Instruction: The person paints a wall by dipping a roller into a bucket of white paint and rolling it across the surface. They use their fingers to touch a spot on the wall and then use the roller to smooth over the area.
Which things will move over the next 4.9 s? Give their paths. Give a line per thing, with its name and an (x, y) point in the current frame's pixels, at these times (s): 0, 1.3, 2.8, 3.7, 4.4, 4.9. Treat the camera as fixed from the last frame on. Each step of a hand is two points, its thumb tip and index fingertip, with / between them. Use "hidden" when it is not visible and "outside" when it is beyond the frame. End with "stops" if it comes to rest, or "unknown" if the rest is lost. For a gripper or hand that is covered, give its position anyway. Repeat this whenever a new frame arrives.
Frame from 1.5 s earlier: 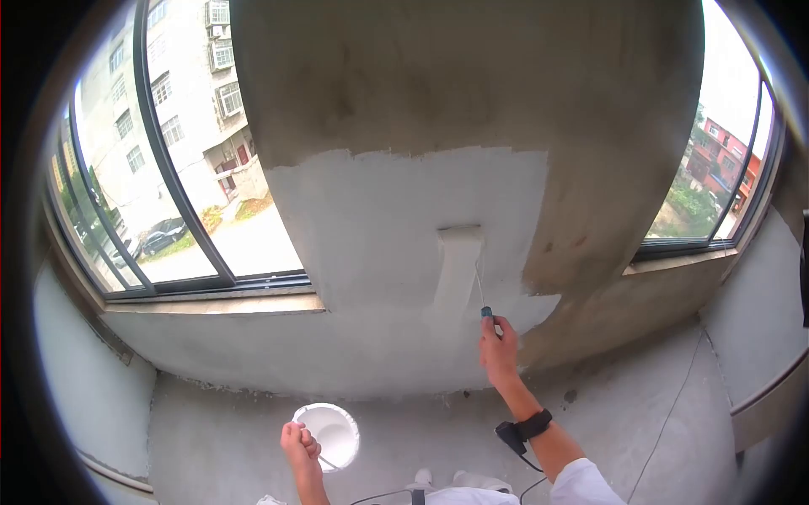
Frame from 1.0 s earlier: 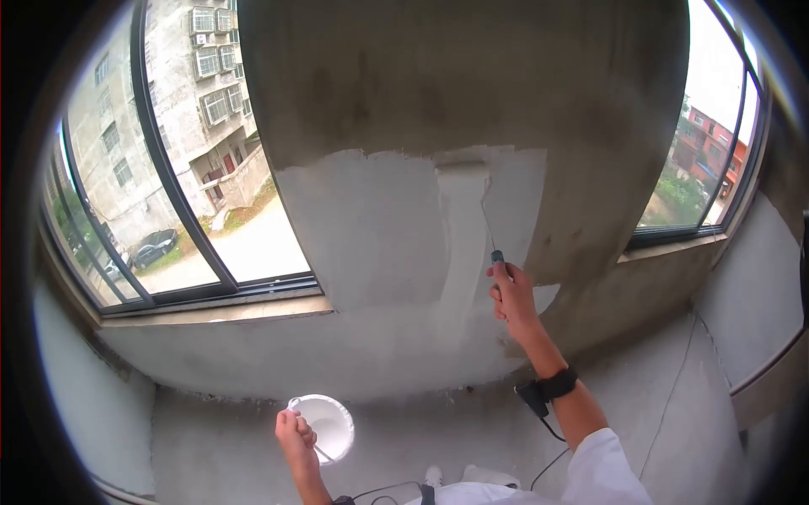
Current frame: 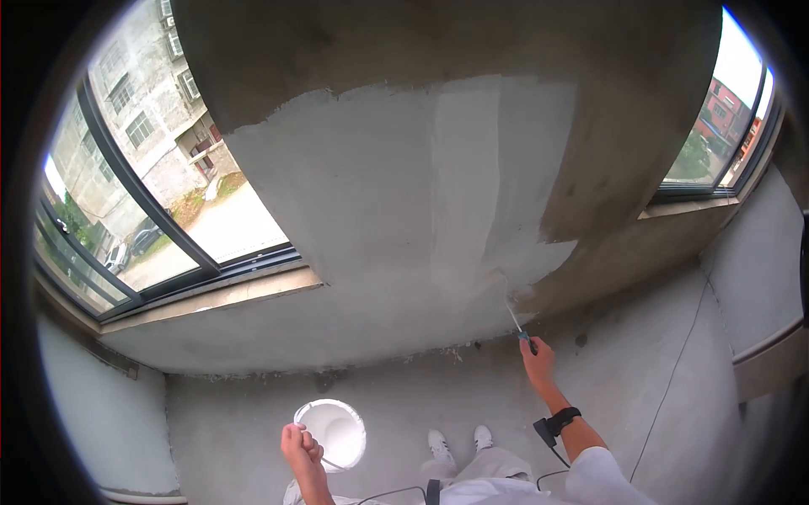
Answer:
small paint roller: (508, 307) (390, 276) (450, 310) (442, 240) (457, 168) (437, 301)
white paint bucket: (330, 434) (257, 390) (306, 392) (245, 406) (259, 395) (290, 393)
left hand: (293, 425)/(302, 430) (232, 382)/(240, 388) (266, 390)/(272, 394) (210, 389)/(217, 396) (223, 378)/(230, 386) (250, 384)/(256, 391)
right hand: (524, 341)/(528, 343) (432, 306)/(439, 299) (457, 337)/(458, 346) (457, 304)/(453, 319) (476, 252)/(471, 274) (448, 335)/(447, 348)

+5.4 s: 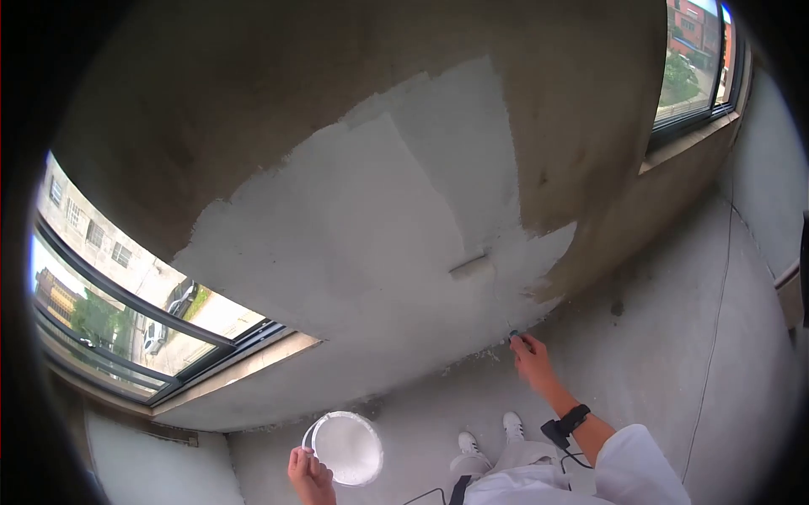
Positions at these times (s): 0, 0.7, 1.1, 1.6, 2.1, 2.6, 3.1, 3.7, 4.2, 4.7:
small paint roller: (492, 294) (451, 152) (480, 232) (517, 312) (514, 252) (500, 142) (529, 275) (536, 219) (505, 113) (529, 275)
white paint bucket: (346, 448) (351, 450) (363, 444) (390, 450) (388, 446) (387, 445) (383, 442) (382, 440) stops
left hand: (300, 450)/(307, 454) (306, 444)/(312, 451) (318, 445)/(320, 459) (338, 449)/(340, 461) (336, 443)/(345, 449) (335, 441)/(339, 449) (335, 437)/(340, 444) (336, 435)/(344, 440) (331, 436)/(338, 438) (336, 428)/(345, 435)
right hand: (515, 335)/(512, 343) (499, 236)/(497, 263) (511, 295)/(513, 316) (532, 344)/(536, 360) (537, 304)/(541, 327) (541, 216)/(549, 247) (547, 318)/(552, 336) (565, 273)/(572, 297) (535, 196)/(546, 236) (553, 314)/(563, 332)

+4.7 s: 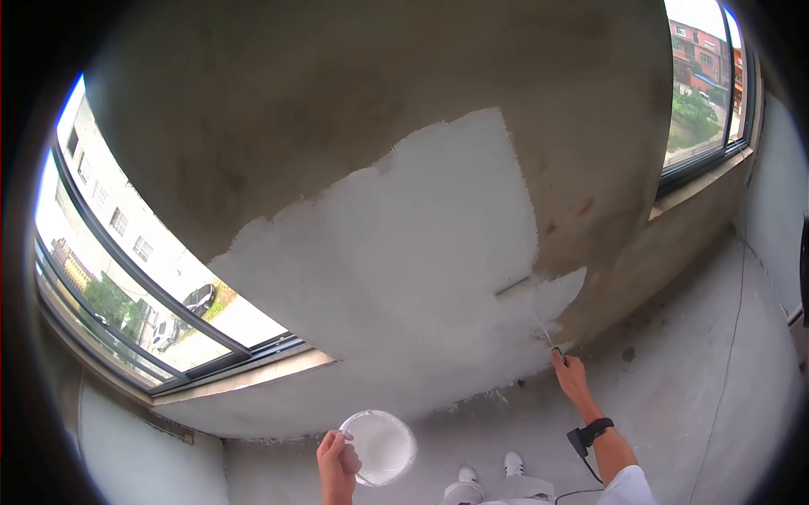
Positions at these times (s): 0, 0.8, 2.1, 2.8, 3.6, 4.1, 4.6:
small paint roller: (536, 314) (465, 196) (466, 218) (270, 282) (448, 266) (413, 307) (345, 334)
white paint bucket: (378, 447) (310, 449) (273, 449) (253, 463) (272, 454) (283, 442) (269, 461)
left hand: (340, 435)/(347, 442) (290, 439)/(294, 444) (256, 440)/(262, 446) (244, 455)/(249, 459) (253, 447)/(259, 452) (259, 438)/(266, 446) (251, 455)/(257, 460)
right hand: (556, 352)/(565, 370) (532, 224)/(557, 228) (522, 255)/(551, 247) (297, 298)/(322, 298) (497, 300)/(510, 287) (468, 317)/(472, 303) (392, 330)/(391, 319)

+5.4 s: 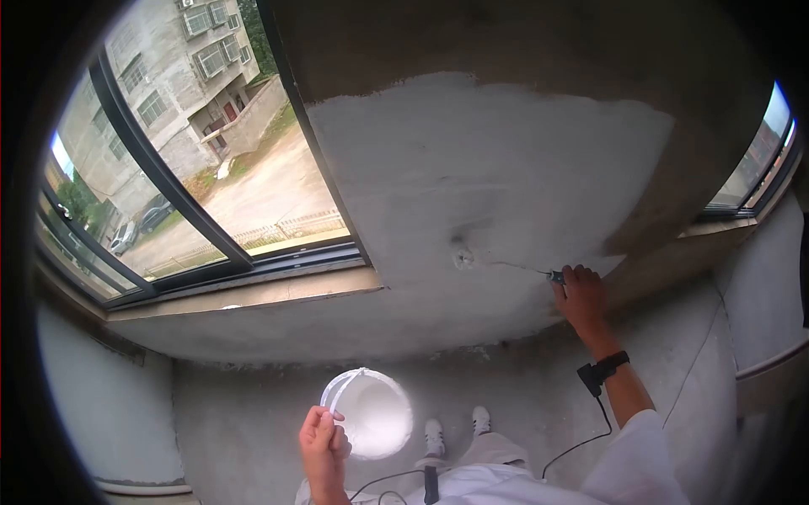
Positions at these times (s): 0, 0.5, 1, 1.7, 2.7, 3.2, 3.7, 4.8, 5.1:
small paint roller: (503, 264) (528, 253) (584, 215) (446, 212) (567, 233) (514, 241) (468, 249) (471, 274) (577, 280)
white paint bucket: (368, 413) (340, 426) (370, 399) (325, 413) (361, 412) (374, 402) (343, 412) (314, 419) (349, 403)
left hand: (326, 413)/(336, 421) (312, 419)/(322, 428) (331, 396)/(340, 405) (297, 404)/(305, 414) (333, 403)/(341, 412) (338, 396)/(346, 404) (312, 401)/(321, 410) (283, 407)/(293, 415) (304, 397)/(313, 406)
right hand: (555, 282)/(567, 271) (574, 286)/(587, 288) (628, 257)/(640, 261) (521, 240)/(547, 246) (610, 270)/(622, 273) (565, 276)/(583, 279) (527, 276)/(547, 277) (520, 298)/(535, 291) (607, 308)/(619, 308)

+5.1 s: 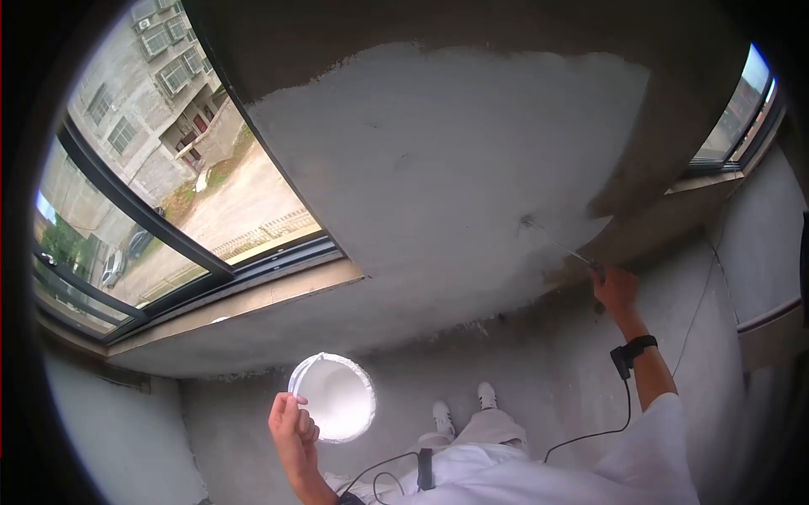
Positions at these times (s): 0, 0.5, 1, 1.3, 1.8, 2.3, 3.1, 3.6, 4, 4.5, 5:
small paint roller: (556, 246) (414, 284) (514, 273) (542, 295) (513, 298) (538, 274) (629, 149) (534, 264) (515, 295) (531, 269) (589, 237)
white paint bucket: (334, 398) (335, 407) (334, 408) (391, 379) (452, 360) (438, 408) (380, 493) (413, 423) (447, 352) (449, 388) (407, 486)
left hand: (290, 398)/(300, 405) (292, 408)/(302, 415) (292, 407)/(301, 416) (345, 377)/(352, 388) (409, 364)/(418, 373) (394, 421)/(401, 430) (341, 490)/(349, 497) (376, 428)/(382, 432) (418, 367)/(423, 372) (415, 404)/(422, 405) (372, 481)/(382, 488)
right hand: (591, 273)/(604, 271) (458, 299)/(474, 289) (542, 300)/(555, 302) (560, 326)/(565, 342) (518, 312)/(522, 331) (547, 309)/(547, 330) (628, 216)/(622, 255) (536, 299)/(536, 318) (523, 323)/(526, 339) (539, 280)/(549, 282) (613, 268)/(628, 280)

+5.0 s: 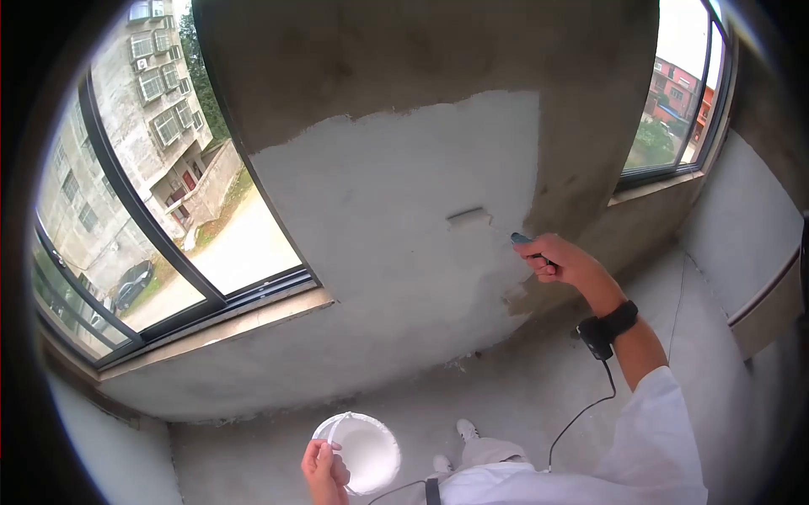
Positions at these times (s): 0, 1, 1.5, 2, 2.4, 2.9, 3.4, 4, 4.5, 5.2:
small paint roller: (490, 226) (456, 330) (445, 312) (457, 252) (480, 217) (572, 345) (548, 376) (497, 303) (487, 310) (493, 306)
white paint bucket: (358, 452) (377, 391) (370, 397) (333, 460) (338, 483) (356, 489) (419, 448) (420, 359) (416, 325) (443, 325)
left hand: (325, 443)/(335, 452) (351, 405)/(354, 408) (340, 412)/(346, 415) (316, 456)/(322, 457) (309, 475)/(318, 479) (323, 479)/(333, 485) (378, 450)/(386, 453) (386, 351)/(392, 358) (389, 314)/(393, 321) (416, 316)/(421, 323)
right hand: (517, 247)/(534, 255) (461, 365)/(465, 371) (455, 326)/(463, 326) (486, 277)/(505, 283) (489, 277)/(504, 298) (573, 385)/(563, 401) (553, 397)/(546, 408) (497, 326)/(494, 336) (485, 327)/(482, 335) (505, 328)/(509, 334)

